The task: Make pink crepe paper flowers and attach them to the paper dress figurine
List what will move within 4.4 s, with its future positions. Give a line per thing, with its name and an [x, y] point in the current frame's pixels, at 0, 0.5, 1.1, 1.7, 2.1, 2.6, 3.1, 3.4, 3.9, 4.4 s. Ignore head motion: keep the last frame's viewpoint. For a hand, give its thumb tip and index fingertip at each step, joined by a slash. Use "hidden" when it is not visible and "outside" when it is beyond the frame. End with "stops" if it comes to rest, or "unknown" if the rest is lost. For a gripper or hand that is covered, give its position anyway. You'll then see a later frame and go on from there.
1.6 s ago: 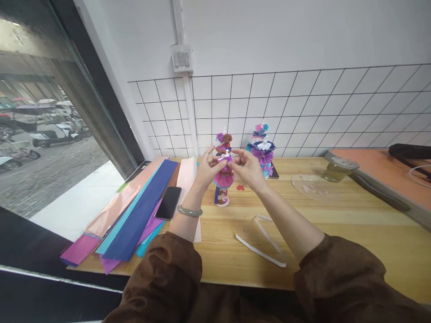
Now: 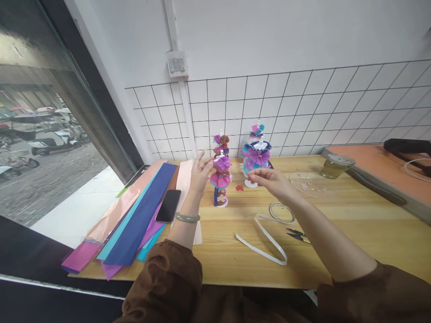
pink and purple paper dress figurine: [220, 180] [220, 180] [220, 180] [217, 170] [213, 164] stops
yellow and black thread snips: [300, 237] [300, 237] [300, 237] [300, 237] [300, 237] [305, 235] [303, 235] [322, 223] [325, 227] [325, 227]
left hand: [212, 162]/[205, 152] [207, 173]/[200, 164] [218, 157]/[215, 148] [221, 143]/[220, 148] [215, 140]/[214, 143] [217, 142]/[215, 139] [211, 148]/[206, 141] [239, 193]/[238, 195] [269, 227]/[264, 224] [269, 226]/[265, 223]
right hand: [252, 176]/[248, 176] [291, 212]/[291, 222] [318, 221]/[321, 241] [327, 237]/[326, 250] [327, 238]/[325, 251] [307, 239]/[305, 230] [308, 239]/[303, 236] [324, 227]/[323, 227] [286, 223]/[280, 227] [270, 218]/[266, 224]

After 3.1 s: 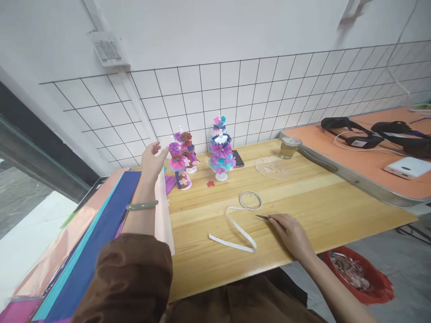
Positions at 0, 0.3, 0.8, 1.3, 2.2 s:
yellow and black thread snips: [268, 219] [282, 204] [283, 209] [283, 209] [253, 228]
white ribbon strip: [237, 234] [237, 234] [238, 236] [239, 244] [237, 246]
left hand: [168, 150]/[162, 143] [205, 193]/[205, 195] [237, 221]/[234, 217] [237, 220]/[235, 216] [240, 224]/[241, 231]
right hand: [272, 222]/[268, 219] [284, 207]/[284, 206] [251, 213]/[248, 217] [237, 212]/[235, 217] [256, 224]/[255, 234]

